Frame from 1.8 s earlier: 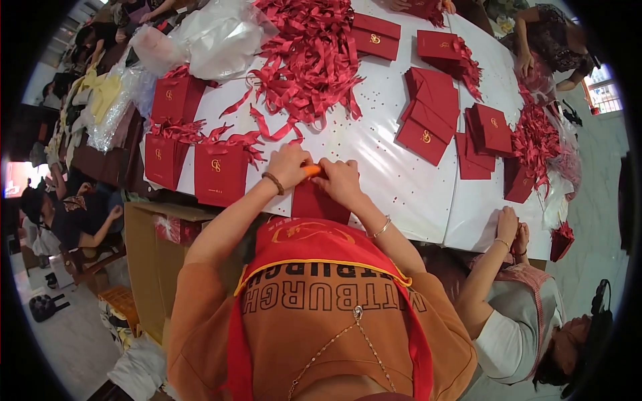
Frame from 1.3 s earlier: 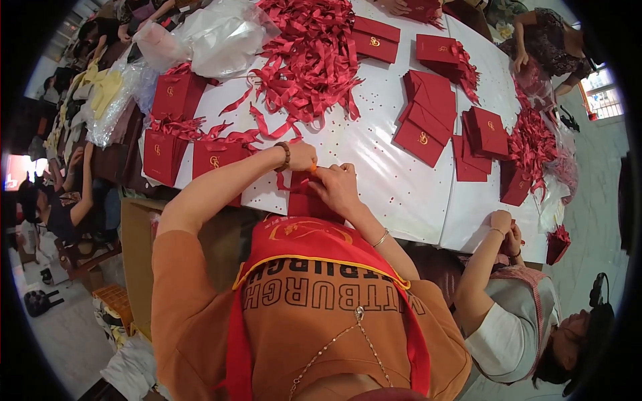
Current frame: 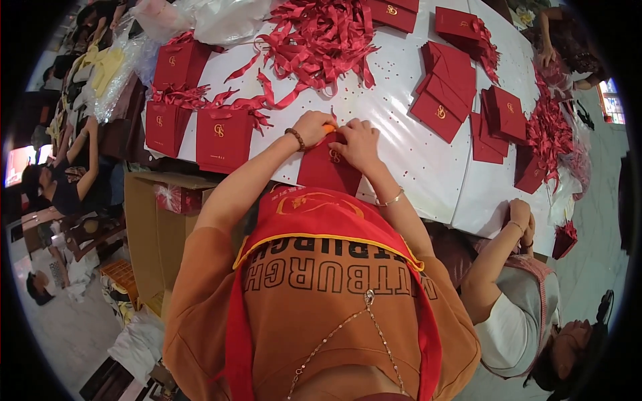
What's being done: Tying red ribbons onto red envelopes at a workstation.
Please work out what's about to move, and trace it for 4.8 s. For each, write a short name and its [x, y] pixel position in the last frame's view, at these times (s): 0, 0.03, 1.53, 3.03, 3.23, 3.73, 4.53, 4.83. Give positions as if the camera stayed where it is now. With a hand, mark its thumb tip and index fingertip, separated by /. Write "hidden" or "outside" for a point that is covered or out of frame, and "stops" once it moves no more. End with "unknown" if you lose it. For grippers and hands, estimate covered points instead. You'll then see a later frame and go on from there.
red paper gift bag with gold logo: [331, 165] [330, 164] [335, 167] [337, 169] [331, 166] [328, 165] [322, 161] [316, 163]
red satin ribbon: [333, 116] [332, 116] [330, 120] [328, 122] [327, 120] [319, 122] [321, 149] [308, 158]
left hand: [333, 124]/[336, 122] [331, 125]/[334, 123] [343, 147]/[340, 140] [343, 143]/[343, 139] [343, 143]/[343, 139] [337, 144]/[341, 130] [338, 128]/[328, 126] [334, 138]/[326, 141]
right hand: [330, 145]/[335, 135] [335, 145]/[340, 135] [353, 148]/[356, 142] [351, 149]/[353, 142] [349, 149]/[351, 141] [343, 148]/[346, 139] [345, 147]/[344, 140] [339, 150]/[339, 141]

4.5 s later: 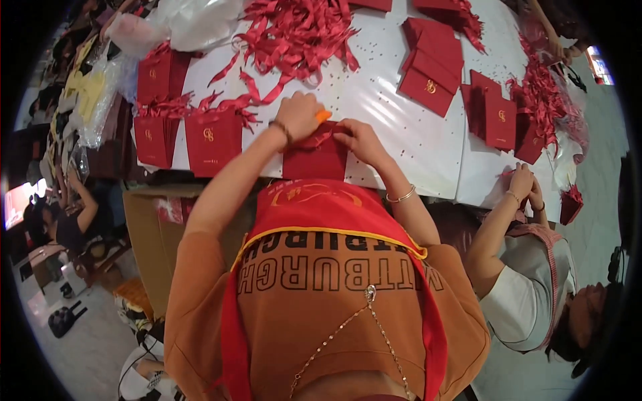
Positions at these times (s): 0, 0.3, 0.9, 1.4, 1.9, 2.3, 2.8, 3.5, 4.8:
red paper gift bag with gold logo: [316, 153] [311, 156] [312, 158] [309, 161] [310, 156] [309, 157] [308, 155] [276, 161] [222, 130]
red satin ribbon: [313, 141] [301, 152] [305, 150] [304, 150] [298, 157] [301, 155] [306, 147] [261, 113] [218, 105]
left hand: [328, 119]/[318, 118] [325, 129]/[318, 132] [326, 128]/[324, 128] [322, 121]/[319, 121] [312, 106]/[311, 109] [328, 119]/[329, 123] [329, 104]/[330, 106] [254, 146]/[242, 131] [199, 132]/[188, 129]
right hand: [337, 137]/[336, 130] [332, 141]/[330, 132] [331, 140]/[332, 132] [327, 138]/[327, 132] [326, 139]/[329, 133] [326, 137]/[329, 132] [326, 149]/[327, 129] [280, 133]/[285, 120] [249, 156]/[252, 137]

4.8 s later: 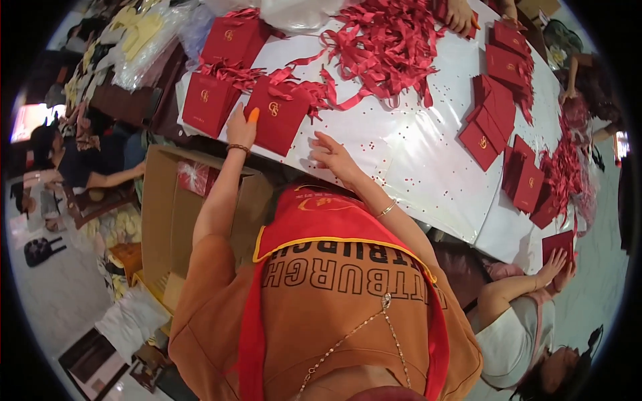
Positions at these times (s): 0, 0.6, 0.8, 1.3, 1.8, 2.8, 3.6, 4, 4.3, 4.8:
stack of red paper bags without ribbons: [488, 121] [488, 121] [488, 121] [488, 121] [485, 121] [461, 122] [444, 152] [434, 148] [426, 139] [397, 145]
left hand: [257, 109]/[244, 102] [253, 120]/[244, 104] [272, 122]/[275, 108] [330, 117]/[332, 106] [411, 129]/[415, 123] [447, 123]/[450, 100] [421, 155]/[436, 129] [408, 160]/[429, 104] [402, 155]/[400, 97] [391, 118]/[385, 102]
right hand: [311, 151]/[315, 133] [322, 162]/[327, 137] [324, 171]/[321, 157] [392, 153]/[391, 144] [506, 134]/[510, 132] [482, 106]/[480, 112] [455, 173]/[468, 141] [432, 171]/[463, 140] [430, 175]/[450, 141] [428, 153]/[414, 146]

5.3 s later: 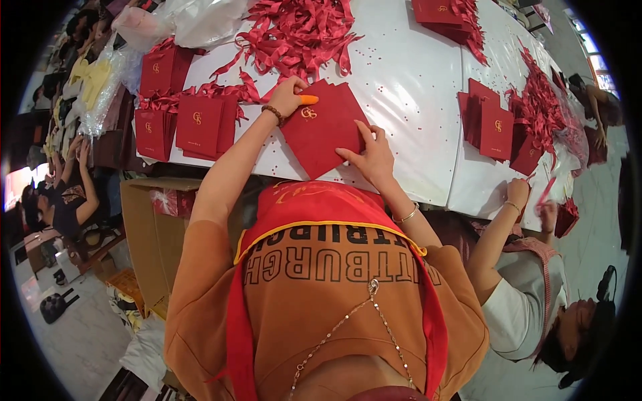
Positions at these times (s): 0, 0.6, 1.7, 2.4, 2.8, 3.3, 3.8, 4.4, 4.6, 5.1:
stack of red paper bags without ribbons: [325, 128] [323, 128] [340, 143] [335, 143] stops
red satin ribbon: hidden hidden hidden hidden [298, 105] [282, 102] [275, 110] [255, 143] stops
left hand: [314, 100]/[304, 90] [312, 98]/[305, 87] [318, 123]/[313, 112] [308, 87]/[307, 81] [274, 143]/[274, 135] [320, 73]/[318, 68] [295, 68]/[294, 62] [311, 129]/[315, 124] [314, 132]/[314, 129] [316, 129]/[315, 126]
right hand: [340, 152]/[358, 123] [334, 131]/[356, 104] [342, 119]/[353, 104] [335, 121]/[341, 117] [324, 122]/[338, 122] [324, 124]/[338, 123] [330, 127]/[339, 119] [332, 131]/[334, 118] stops

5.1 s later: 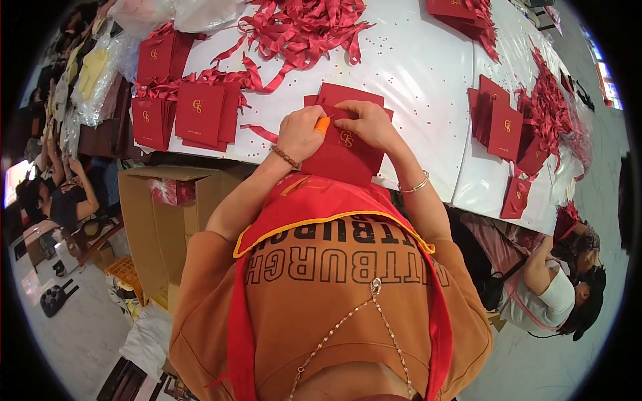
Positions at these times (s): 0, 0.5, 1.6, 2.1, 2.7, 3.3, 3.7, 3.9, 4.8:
red paper gift bag with gold logo: [199, 113] [199, 113] [199, 113] [199, 113] [199, 113] [207, 108] [187, 88] [201, 102] [213, 112]
red satin ribbon: [264, 133] [265, 134] [303, 128] [291, 131] [295, 125] [270, 134] stops
left hand: [323, 119]/[322, 117] [325, 122]/[322, 120] [321, 78]/[318, 83] [261, 153]/[266, 133] [243, 124]/[240, 117] [198, 106]/[172, 98] [167, 103]/[170, 96] [188, 100]/[189, 93] [196, 114]/[192, 101]
right hand: [338, 124]/[338, 107] [335, 124]/[333, 112] [337, 120]/[340, 107] [343, 120]/[345, 107] [347, 116]/[349, 103] [239, 111]/[243, 103] [241, 104]/[245, 100] [226, 102]/[229, 94] [223, 129]/[228, 120]

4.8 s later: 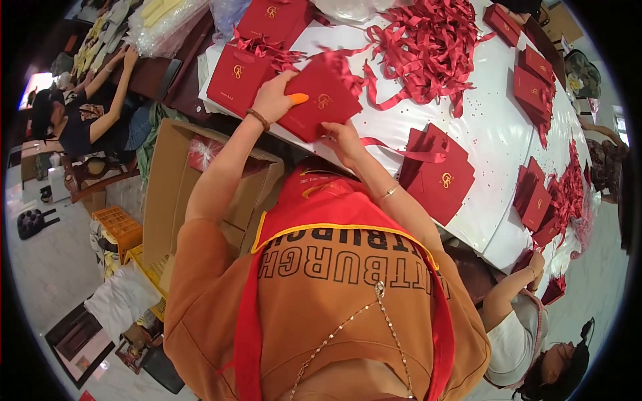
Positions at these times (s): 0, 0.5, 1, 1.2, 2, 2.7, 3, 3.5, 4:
stack of red paper bags with ribbons: [317, 104] [322, 112] [337, 112] [332, 111] [240, 83] [256, 97] [309, 84] [306, 91] [306, 93]
stack of red paper bags with ribbons: [238, 79] [238, 79] [238, 79] [238, 79] [238, 79] [256, 99] [308, 68] [305, 72] [301, 72]
left hand: [305, 97]/[299, 81] [313, 125]/[309, 76] [325, 121]/[314, 97] [322, 123]/[313, 106] [230, 85]/[221, 68] [250, 102]/[242, 76] [291, 93]/[292, 55] [290, 91]/[286, 48] [243, 73]/[264, 55]
right hand: [325, 124]/[328, 116] [343, 115]/[340, 91] [357, 127]/[368, 75] [347, 118]/[360, 88] [241, 84]/[248, 54] [273, 118]/[283, 70] [323, 107]/[360, 60] [321, 103]/[318, 59] [320, 102]/[327, 56]

